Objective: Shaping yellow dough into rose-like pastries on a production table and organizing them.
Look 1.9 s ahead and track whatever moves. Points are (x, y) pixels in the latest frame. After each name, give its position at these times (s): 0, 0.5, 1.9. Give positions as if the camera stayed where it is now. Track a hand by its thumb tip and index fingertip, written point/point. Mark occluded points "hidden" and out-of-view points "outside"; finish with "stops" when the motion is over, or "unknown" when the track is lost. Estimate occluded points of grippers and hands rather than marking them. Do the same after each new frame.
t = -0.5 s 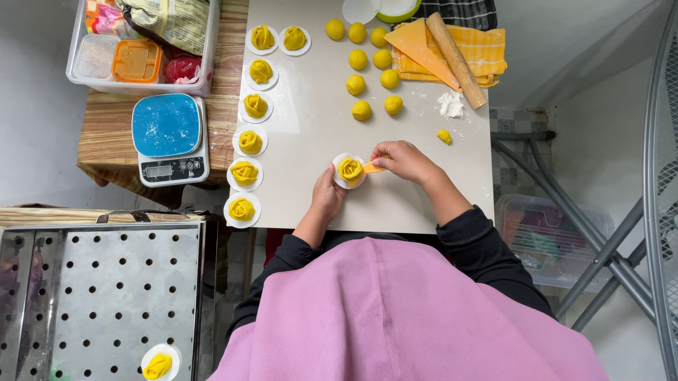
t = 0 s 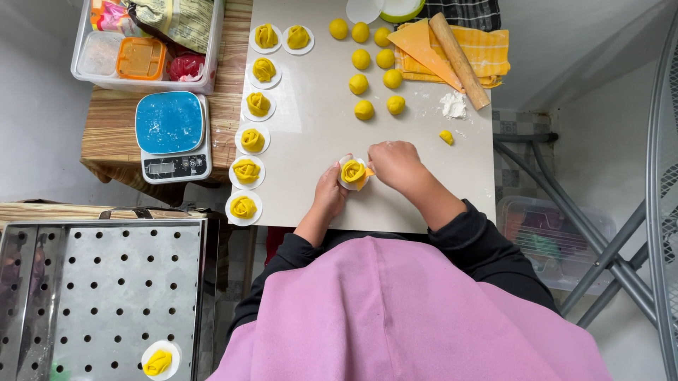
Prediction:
yellow dough rose on white paper liner: (353, 171) (341, 164) (303, 67)
small orange plastic scraper: (364, 177) (382, 160) (393, 175)
left hand: (337, 164)/(348, 156) (326, 157)/(329, 146) (345, 104)/(308, 77)
right hand: (372, 163)/(377, 165) (395, 155)/(399, 156) (415, 180)/(411, 176)

